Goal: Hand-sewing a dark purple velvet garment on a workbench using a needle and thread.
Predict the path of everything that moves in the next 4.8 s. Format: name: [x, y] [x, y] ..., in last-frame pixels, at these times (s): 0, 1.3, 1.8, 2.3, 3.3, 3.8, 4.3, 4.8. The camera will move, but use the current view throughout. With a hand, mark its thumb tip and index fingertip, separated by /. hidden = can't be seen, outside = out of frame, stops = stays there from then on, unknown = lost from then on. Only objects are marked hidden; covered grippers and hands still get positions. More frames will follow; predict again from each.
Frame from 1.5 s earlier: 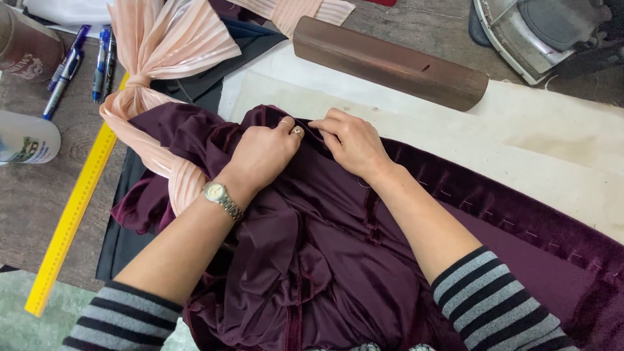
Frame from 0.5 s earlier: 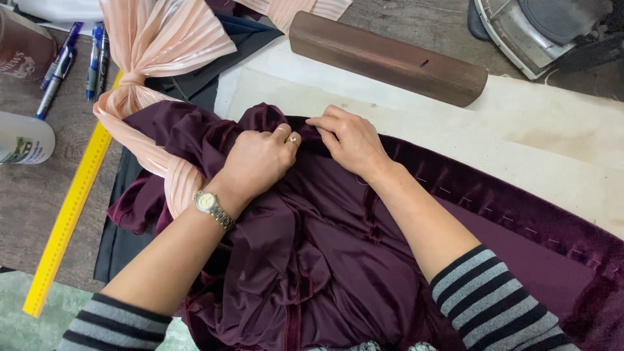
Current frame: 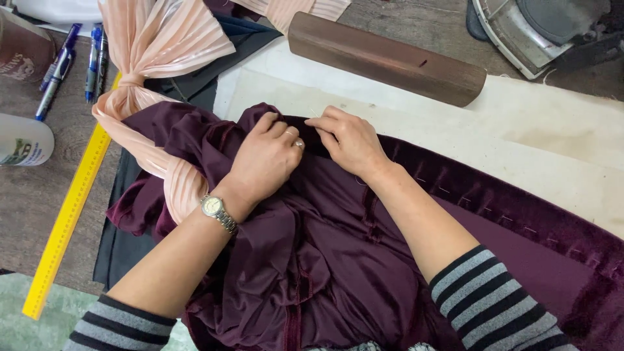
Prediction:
left hand: [300, 144]/[298, 140] [281, 132]/[280, 127] [289, 138]/[279, 139] [292, 135]/[286, 138] [299, 132]/[287, 136] [297, 144]/[290, 148] [298, 142]/[295, 136] [297, 147]/[298, 134]
right hand: [320, 126]/[309, 124] [320, 127]/[308, 126] [320, 128]/[309, 125] [320, 127]/[310, 125] [319, 127]/[309, 125] [320, 128]/[310, 125] [320, 127]/[310, 124] [382, 106]/[367, 93]

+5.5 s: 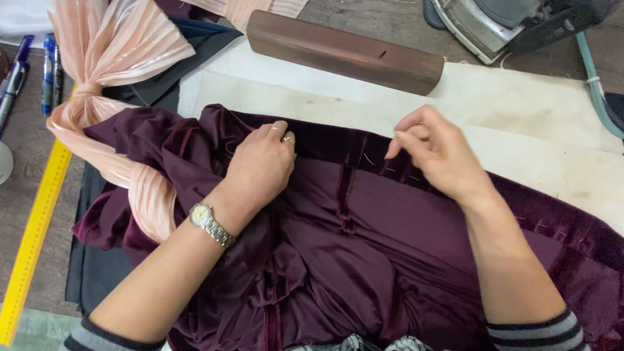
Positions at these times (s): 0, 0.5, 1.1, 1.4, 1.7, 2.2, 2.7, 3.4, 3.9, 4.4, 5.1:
sewing needle with white thread: [393, 137] [366, 149] [375, 158] [375, 159] [377, 159] [382, 160] [389, 164] stops
left hand: [290, 157]/[289, 139] [337, 187]/[343, 156] [349, 189]/[356, 163] [352, 189]/[358, 162] [348, 180]/[350, 154] [360, 187]/[363, 159] [366, 189]/[369, 161] stops
right hand: [402, 136]/[396, 128] [382, 155]/[376, 153] [392, 162]/[384, 163] [394, 162]/[386, 166] [395, 163]/[387, 166] [401, 163]/[391, 166] [409, 167]/[401, 169] [409, 169]/[401, 171] [404, 167]/[400, 171] [402, 167]/[401, 169] [396, 167]/[397, 168]

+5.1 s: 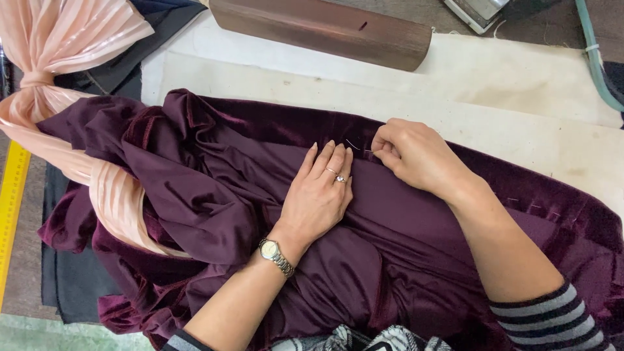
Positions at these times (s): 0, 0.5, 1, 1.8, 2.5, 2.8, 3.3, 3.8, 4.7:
sewing needle with white thread: [371, 150] [369, 150] [372, 150] [370, 151] [370, 151] [368, 150] [358, 146] [350, 147] [339, 138]
right hand: [381, 153]/[382, 154] [379, 152]/[380, 152] [384, 152]/[384, 151] [380, 154]/[380, 151] [381, 155]/[380, 152] [379, 152]/[378, 150] [364, 146]/[361, 137] [355, 149]/[354, 147] [345, 135]/[341, 130]

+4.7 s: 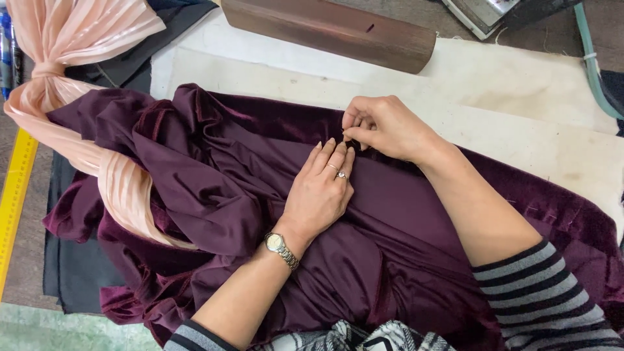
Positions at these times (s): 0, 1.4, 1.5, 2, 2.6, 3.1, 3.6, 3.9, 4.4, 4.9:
sewing needle with white thread: [344, 137] [426, 50] [428, 48] [374, 117] [379, 120] [355, 126] [352, 129] [349, 130] [355, 130] [360, 143]
left hand: [348, 178]/[353, 148] [350, 181]/[354, 149] [350, 181]/[354, 149] [350, 179]/[359, 149] [308, 164]/[313, 138] [328, 174]/[336, 158] [326, 174]/[334, 158] [319, 164]/[324, 149] [337, 173]/[343, 148] [332, 165]/[335, 140]
right hand: [351, 134]/[347, 128] [423, 59]/[426, 71] [425, 59]/[428, 69] [377, 116]/[371, 121] [387, 124]/[382, 121] [362, 134]/[356, 135] [357, 135]/[353, 137] [356, 137]/[352, 139] [369, 133]/[364, 134] [376, 144]/[374, 146]

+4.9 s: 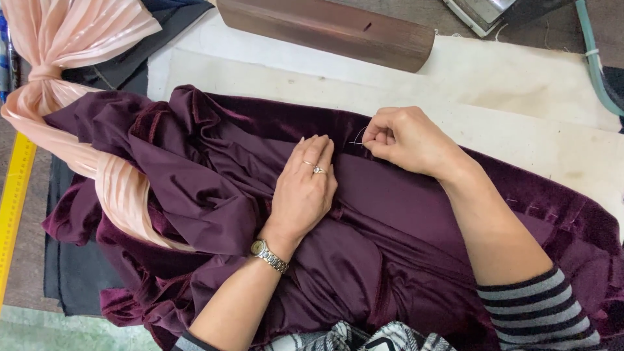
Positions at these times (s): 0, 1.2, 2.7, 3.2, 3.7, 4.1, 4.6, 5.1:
sewing needle with white thread: [358, 143] [352, 145] [351, 145] [356, 145] [355, 146] [350, 145] [331, 142] [321, 137]
right hand: [374, 145]/[372, 146] [366, 145]/[366, 145] [360, 145]/[360, 145] [370, 146]/[368, 145] [368, 148]/[367, 146] [358, 148]/[358, 145] [343, 143]/[338, 137] [327, 134]/[326, 133]

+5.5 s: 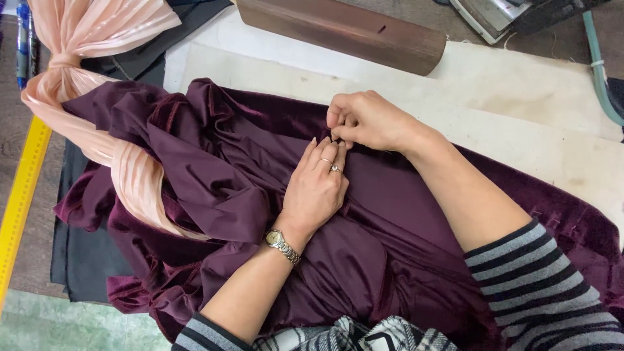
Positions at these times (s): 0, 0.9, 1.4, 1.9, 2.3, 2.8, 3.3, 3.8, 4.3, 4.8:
sewing needle with white thread: [331, 134] [345, 91] [357, 69] [365, 62] [355, 100] [346, 133] [345, 139] stops
left hand: [341, 173]/[344, 145] [341, 172]/[345, 143] [340, 173]/[345, 143] [341, 173]/[344, 143] [341, 173]/[345, 142] [316, 168]/[312, 138] [335, 175]/[340, 144] stops
right hand: [338, 134]/[334, 131] [346, 91]/[350, 98] [358, 71]/[364, 77] [366, 63]/[370, 70] [380, 52]/[383, 57] [360, 135]/[358, 137] [361, 141]/[359, 141] [359, 141]/[356, 144] stops

